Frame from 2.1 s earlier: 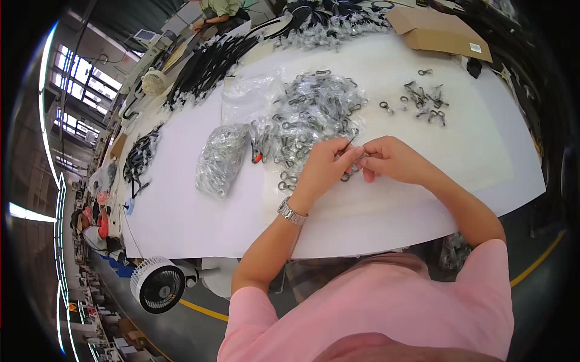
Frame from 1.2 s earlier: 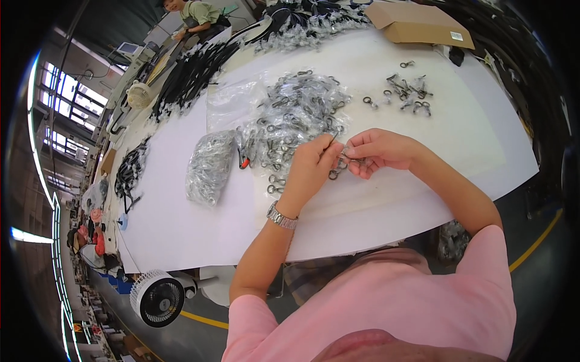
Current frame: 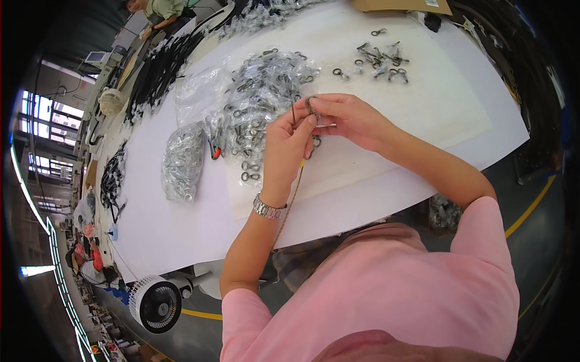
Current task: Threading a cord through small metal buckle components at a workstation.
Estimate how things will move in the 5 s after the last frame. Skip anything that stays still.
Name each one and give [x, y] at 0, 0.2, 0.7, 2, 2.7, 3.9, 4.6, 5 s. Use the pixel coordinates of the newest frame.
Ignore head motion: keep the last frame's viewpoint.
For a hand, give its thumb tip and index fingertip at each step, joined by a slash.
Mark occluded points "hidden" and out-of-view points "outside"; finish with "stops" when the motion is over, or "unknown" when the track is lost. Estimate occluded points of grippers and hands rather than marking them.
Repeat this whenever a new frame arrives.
yellow-handled awl with cord: [295, 125] [293, 125] [300, 127] [278, 126] [296, 128] [289, 128] [287, 133] [287, 122]
metal snap hook in clear plastic sleeve: [312, 110] [317, 102] [319, 112] [307, 108] [313, 107] [314, 125] [319, 130] [309, 126]
left hand: [315, 116]/[320, 113] [313, 118]/[321, 114] [321, 120]/[325, 122] [298, 112]/[302, 109] [313, 116]/[299, 96] [309, 118]/[310, 119] [309, 120]/[310, 119] [302, 114]/[305, 114]
right hand: [314, 99]/[300, 107] [322, 85]/[304, 93] [318, 96]/[305, 108] [327, 88]/[309, 95] [325, 92]/[305, 99] [313, 131]/[322, 130] [319, 123]/[317, 136] [315, 126]/[319, 138]

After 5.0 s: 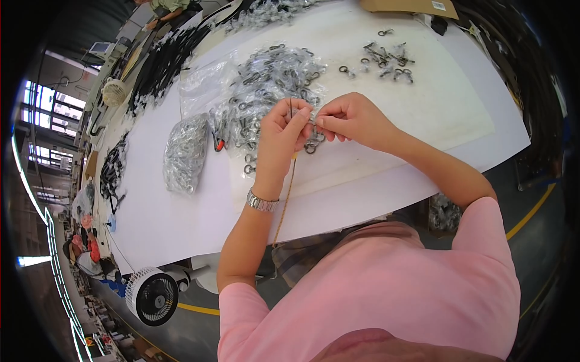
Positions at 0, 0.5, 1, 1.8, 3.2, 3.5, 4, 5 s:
yellow-handled awl with cord: [292, 117] [289, 141] [285, 125] [278, 100] [276, 119] [281, 117] [297, 127] [300, 127]
metal snap hook in clear plastic sleeve: [314, 121] [312, 107] [315, 108] hidden hidden hidden hidden hidden
metal snap hook in clear plastic sleeve: hidden hidden hidden [313, 95] [306, 110] [306, 111] [321, 124] [329, 127]
left hand: [308, 109]/[310, 109] [300, 108]/[308, 94] [312, 114]/[319, 99] [283, 99]/[297, 98] [296, 108]/[295, 116] [302, 111]/[300, 119] [314, 117]/[308, 133] [320, 120]/[315, 127]
right hand: [320, 122]/[323, 133] [327, 108]/[324, 107] [323, 109]/[324, 117] [318, 101]/[317, 90] [319, 104]/[322, 114] [312, 102]/[315, 106] [324, 130]/[326, 131] [324, 131]/[328, 139]

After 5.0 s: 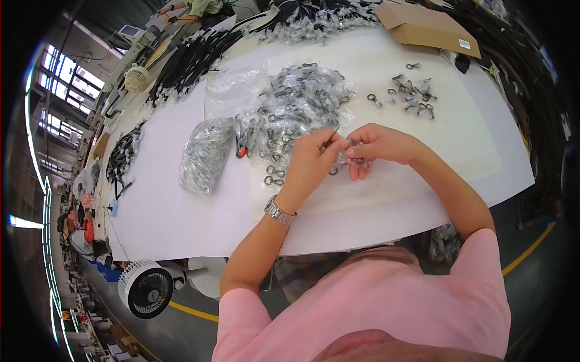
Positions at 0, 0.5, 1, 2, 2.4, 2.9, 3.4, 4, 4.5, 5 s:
yellow-handled awl with cord: [324, 146] [325, 137] [325, 143] [300, 135] [301, 139] [314, 142] [315, 137] [323, 144] [300, 162] hidden
metal snap hook in clear plastic sleeve: [352, 149] [347, 126] [343, 134] [334, 131] [334, 122] [340, 126] [346, 142] [339, 138] [327, 136] [343, 136]
left hand: [344, 141]/[339, 147] [345, 128]/[345, 122] [346, 138]/[352, 142] [325, 126]/[329, 126] [323, 122]/[326, 122] [337, 128]/[337, 139] [336, 130]/[340, 136] [331, 136]/[334, 134] [312, 125]/[320, 118] [331, 139]/[345, 124]
right hand: [347, 152]/[350, 160] [346, 113]/[333, 121] [352, 110]/[332, 117] [359, 105]/[345, 112] [356, 106]/[341, 111] [350, 118]/[338, 116] [346, 132]/[336, 122] [344, 148]/[340, 142] [338, 135]/[337, 149] [349, 129]/[348, 141]

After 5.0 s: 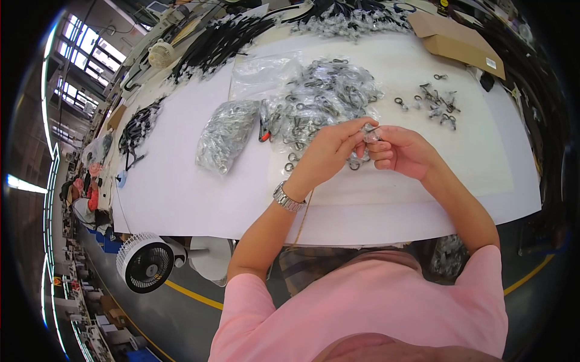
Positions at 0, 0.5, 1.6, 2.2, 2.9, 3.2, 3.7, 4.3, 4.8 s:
yellow-handled awl with cord: hidden hidden [344, 131] [333, 125] [339, 129] [336, 130] [340, 136] [343, 140] [346, 140]
metal snap hook in clear plastic sleeve: [371, 135] [401, 105] hidden hidden hidden hidden hidden hidden hidden
left hand: [359, 136]/[374, 123] [352, 122]/[359, 122] [362, 131]/[360, 132] [350, 122]/[353, 128] [359, 132]/[358, 127] [355, 128]/[356, 131] [363, 138]/[365, 138] [363, 137]/[365, 141] [367, 142]/[366, 140]
right hand: [378, 129]/[375, 140] [411, 104]/[397, 107] [367, 130]/[368, 135] [366, 131]/[369, 131] [370, 128]/[372, 128] [377, 123]/[379, 125] [374, 128]/[375, 130] [377, 120]/[373, 125] [380, 121]/[377, 126]

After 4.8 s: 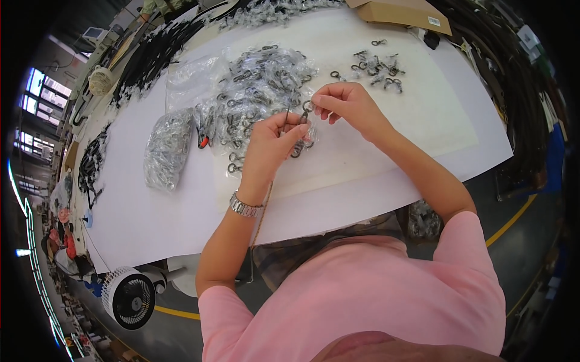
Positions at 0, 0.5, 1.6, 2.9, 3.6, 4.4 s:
yellow-handled awl with cord: [284, 128] [294, 128] [280, 150] [287, 127] [274, 123] [273, 128]
metal snap hook in clear plastic sleeve: [305, 112] [306, 110] [287, 117] [300, 117] [293, 110] [299, 110]
left hand: [305, 125]/[306, 122] [309, 123]/[320, 130] [287, 119]/[294, 131] [309, 120]/[314, 123] [295, 113]/[302, 113] [294, 115]/[287, 101]
right hand: [316, 100]/[314, 105] [316, 98]/[310, 97] [292, 111]/[294, 107] [312, 101]/[304, 106] [319, 93]/[302, 101] [318, 95]/[300, 102]

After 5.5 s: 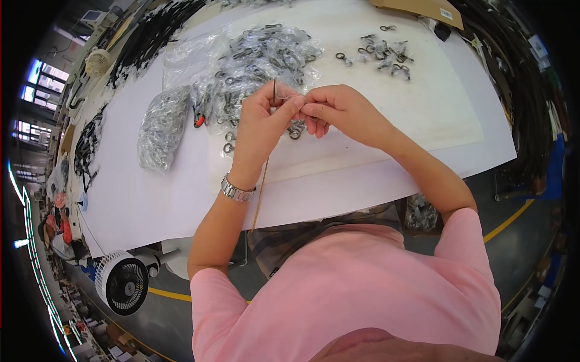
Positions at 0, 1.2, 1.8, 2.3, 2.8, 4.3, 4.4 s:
yellow-handled awl with cord: [274, 103] hidden [274, 94] [284, 86] [297, 88] [282, 119] [282, 120]
metal snap hook in clear plastic sleeve: hidden hidden [315, 114] [333, 112] [336, 86] [317, 116] [316, 117]
left hand: [302, 97]/[300, 99] [300, 104]/[307, 90] [284, 91]/[298, 93] [292, 89]/[300, 92] [309, 88]/[304, 86] [307, 109]/[295, 127] [307, 109]/[296, 127]
right hand: [308, 107]/[304, 114] [310, 103]/[305, 110] [320, 118]/[318, 107] [339, 110]/[337, 106] [348, 91]/[348, 89] [315, 102]/[315, 114] [315, 104]/[316, 116]

